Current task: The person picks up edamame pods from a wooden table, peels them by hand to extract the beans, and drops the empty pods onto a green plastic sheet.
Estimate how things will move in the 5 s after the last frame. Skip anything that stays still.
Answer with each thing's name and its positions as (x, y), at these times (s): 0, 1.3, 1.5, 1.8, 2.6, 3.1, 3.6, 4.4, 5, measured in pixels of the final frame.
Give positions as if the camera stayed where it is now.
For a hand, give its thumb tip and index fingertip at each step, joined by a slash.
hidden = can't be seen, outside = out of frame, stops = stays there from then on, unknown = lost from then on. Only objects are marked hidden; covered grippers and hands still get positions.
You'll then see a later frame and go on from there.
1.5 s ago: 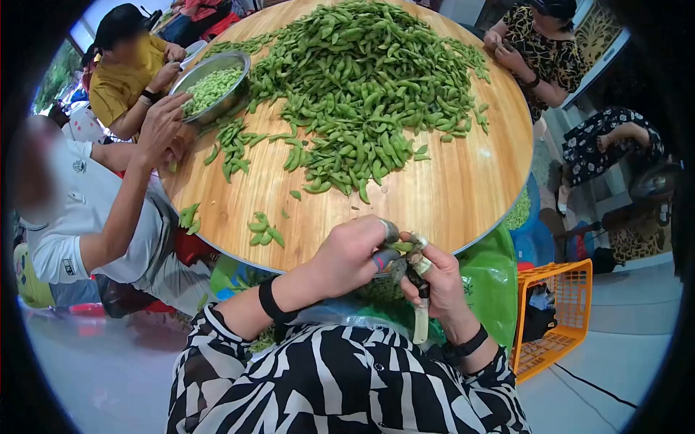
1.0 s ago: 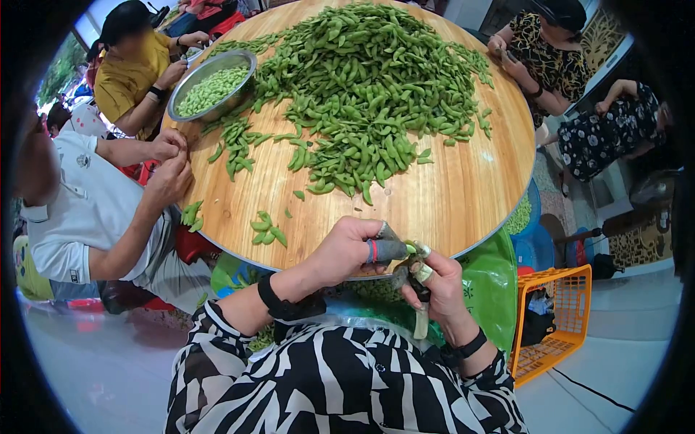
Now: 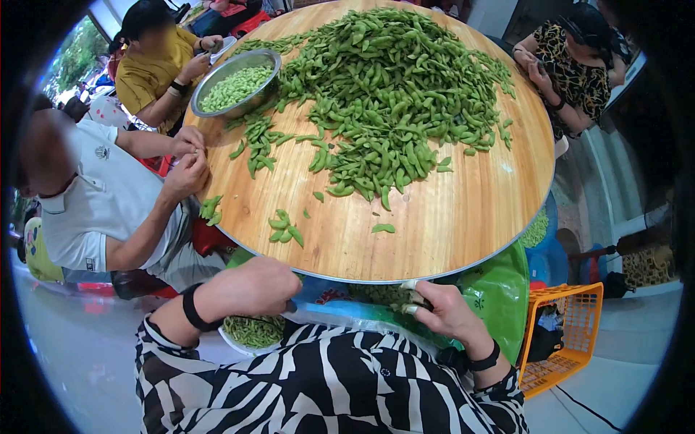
small knife with pale handle: hidden (421, 303) (421, 305) (420, 304) (424, 314) (428, 304) (428, 289) (439, 300) (430, 300)
green edamame pod: hidden (409, 240) (410, 242) (409, 246) (407, 257) (416, 258) (407, 277) hidden hidden
small bunch of edamame pods: (285, 229) (285, 229) (285, 229) (285, 229) (285, 229) (285, 229) (285, 229) (276, 232) (243, 227)
left hand: (287, 301)/(286, 290) (402, 250)/(400, 234) (402, 251)/(404, 235) (394, 252)/(396, 242) (395, 264)/(405, 248) (405, 253)/(405, 259) (391, 284)/(400, 282) (276, 236)/(286, 228) (365, 202)/(370, 193)
right hand: (413, 308)/(411, 294) (424, 260)/(408, 234) (425, 260)/(408, 235) (423, 261)/(407, 238) (421, 265)/(403, 245) (422, 269)/(415, 255) (416, 283)/(418, 269) (433, 278)/(421, 262) (428, 262)/(411, 245)

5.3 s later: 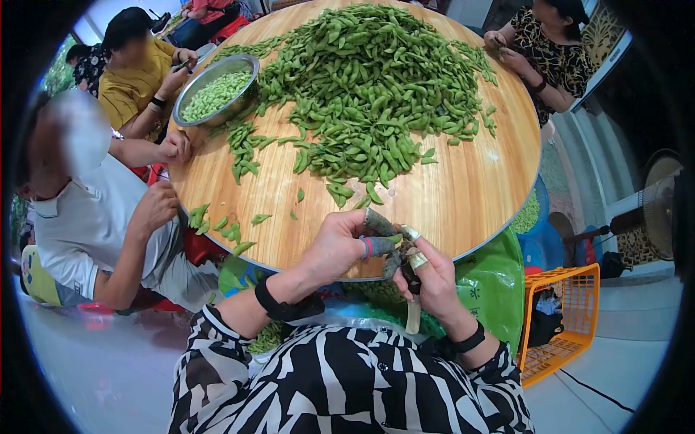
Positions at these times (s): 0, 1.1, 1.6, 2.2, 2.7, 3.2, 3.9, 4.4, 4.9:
small knife with pale handle: (414, 297) (426, 308) (425, 309) (426, 295) (427, 284) (421, 298) (413, 301) (414, 298) (419, 307)
green edamame pod: (393, 239) (405, 254) (407, 259) (417, 268) hidden hidden hidden hidden hidden
green edamame pod: (362, 204) (362, 204) (362, 204) (362, 204) (353, 199) (345, 194) (398, 239) (400, 244) (401, 248)
left hand: (390, 244)/(395, 231) (401, 259)/(401, 246) (398, 266)/(397, 260) (404, 262)/(404, 276) (372, 240)/(370, 232) (325, 211)/(332, 202) (392, 245)/(393, 223) (389, 241)/(388, 217) (387, 253)/(394, 242)
right hand: (415, 252)/(397, 229) (421, 261)/(402, 246) (416, 269)/(400, 253) (411, 277)/(416, 268) (410, 288)/(414, 280) (417, 272)/(399, 261) (414, 254)/(396, 232) (407, 257)/(394, 236) (413, 257)/(398, 237)

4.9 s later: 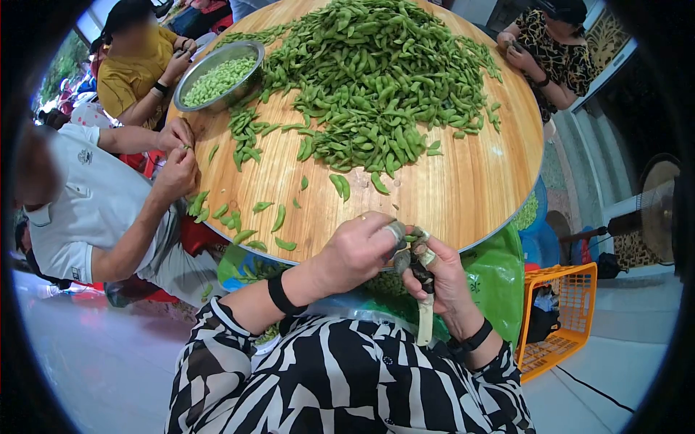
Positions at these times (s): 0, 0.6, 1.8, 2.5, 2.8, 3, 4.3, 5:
small knife with pale handle: (426, 299) (426, 288) (426, 265) (424, 272) hidden hidden hidden (447, 287)
green edamame pod: (409, 239) (409, 244) (400, 256) (401, 279) hidden hidden hidden hidden
left hand: (395, 244)/(403, 233) (396, 253)/(400, 237) (391, 257)/(398, 260) (387, 286)/(397, 284) (387, 297)/(396, 286) (389, 289)/(395, 280) (384, 304)/(392, 292) (270, 220)/(274, 208)
right hand: (421, 248)/(405, 228) (417, 248)/(414, 245) (417, 260)/(421, 248) (415, 279)/(422, 272) (425, 289)/(431, 280) (413, 281)/(417, 273) (432, 282)/(438, 284) (450, 247)/(435, 237)

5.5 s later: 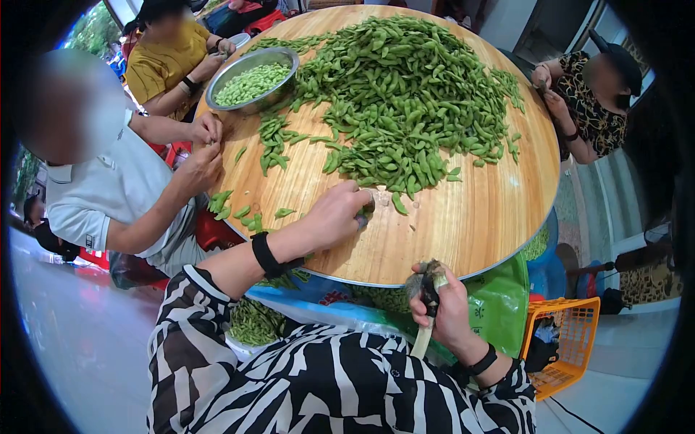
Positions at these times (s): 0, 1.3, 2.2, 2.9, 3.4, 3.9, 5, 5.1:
small knife with pale handle: (428, 319) (432, 310) (433, 302) (438, 287) (432, 313) (426, 307) (432, 314) (433, 315)
green edamame pod: (364, 212) (415, 255) (420, 277) (407, 288) hidden hidden hidden hidden
green edamame pod: (368, 209) (368, 209) (368, 209) (368, 209) (368, 209) (401, 238) (423, 259) (422, 253)
left hand: (361, 217)/(363, 205) (408, 255)/(410, 240) (413, 272)/(409, 278) (388, 288)/(389, 285) (344, 245)/(358, 235) (400, 247)/(404, 234) (406, 249)/(409, 237) (406, 254)/(409, 244)
right hand: (437, 274)/(417, 267) (431, 267)/(416, 243) (419, 281)/(424, 267) (423, 289)/(429, 277) (427, 282)/(414, 273) (430, 267)/(415, 246) (435, 268)/(416, 248) (437, 267)/(417, 246)

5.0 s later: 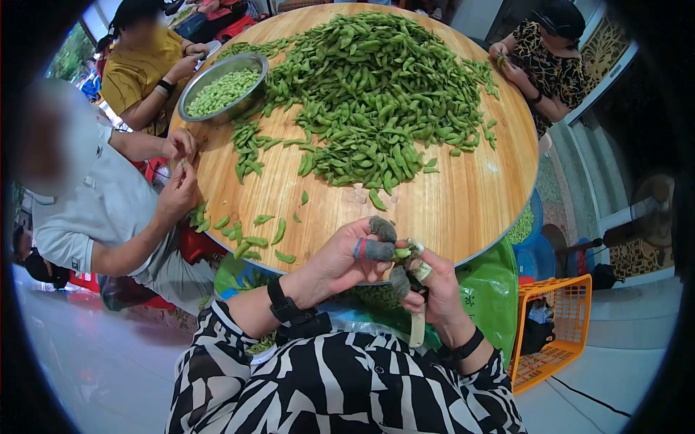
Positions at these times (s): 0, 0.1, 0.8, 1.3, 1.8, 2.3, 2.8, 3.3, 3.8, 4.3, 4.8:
small knife with pale handle: (419, 307) (420, 307) (412, 303) (422, 293) (422, 267) (409, 273) (416, 273) stops
green edamame pod: (403, 253) (402, 247) (401, 248) (393, 252) (396, 263) (388, 270) hidden hidden hidden hidden hidden
small bunch of edamame pods: (237, 234) (237, 234) (237, 234) (237, 234) (237, 234) (237, 234) (256, 231) hidden hidden hidden hidden
left hand: (386, 244)/(388, 231) (387, 249)/(389, 239) (392, 238)/(393, 243) (382, 248)/(391, 247) (382, 268)/(390, 249) (377, 275)/(382, 256) (266, 251)/(267, 239) (207, 199)/(206, 192) (233, 96)/(240, 88) (224, 90)/(227, 85) (217, 158)/(224, 151)
right hand: (417, 261)/(397, 242) (419, 260)/(398, 240) (410, 258)/(392, 239) (411, 267)/(405, 245) (405, 266)/(410, 256) (390, 279)/(396, 272) (378, 307)/(367, 290) (426, 239)/(415, 225) (423, 243)/(416, 230) stops

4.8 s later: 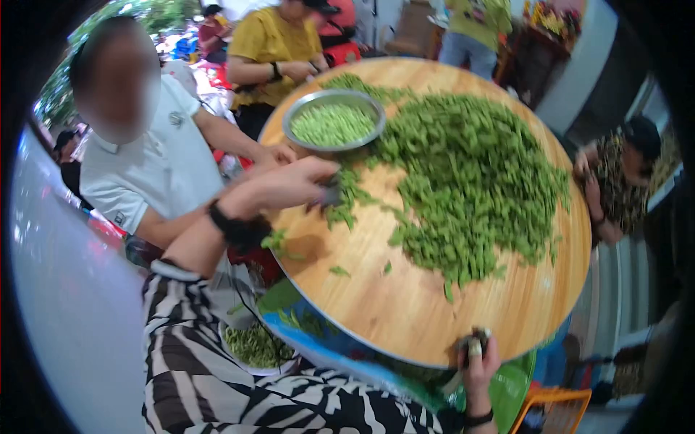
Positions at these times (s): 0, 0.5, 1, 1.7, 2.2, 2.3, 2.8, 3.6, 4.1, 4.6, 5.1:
small knife with pale handle: (460, 368) (465, 368) (470, 370) (474, 377) (454, 384) (452, 384) (453, 384) (454, 385) (455, 388) (457, 389) (474, 371)
green edamame pod: hidden hidden hidden (474, 312) (467, 335) (467, 336) (464, 337) (464, 339) (461, 340) (468, 340) (467, 351)
left hand: (325, 204)/(333, 199) (409, 259)/(419, 246) (423, 260)/(437, 249) (470, 310)/(473, 299) (451, 339)/(459, 328) (454, 341)/(464, 330) (446, 335)/(456, 331) (451, 334)/(455, 324) (455, 345)/(458, 334) (457, 337)/(458, 340) (445, 354)/(454, 352)
right hand: (475, 342)/(473, 332) (476, 345)/(472, 330) (483, 345)/(473, 330) (495, 340)/(482, 322) (471, 349)/(462, 328) (468, 349)/(460, 328) (471, 348)/(462, 328) (469, 352)/(460, 333) (472, 351)/(461, 332) (470, 354)/(461, 336) (463, 359)/(480, 345)

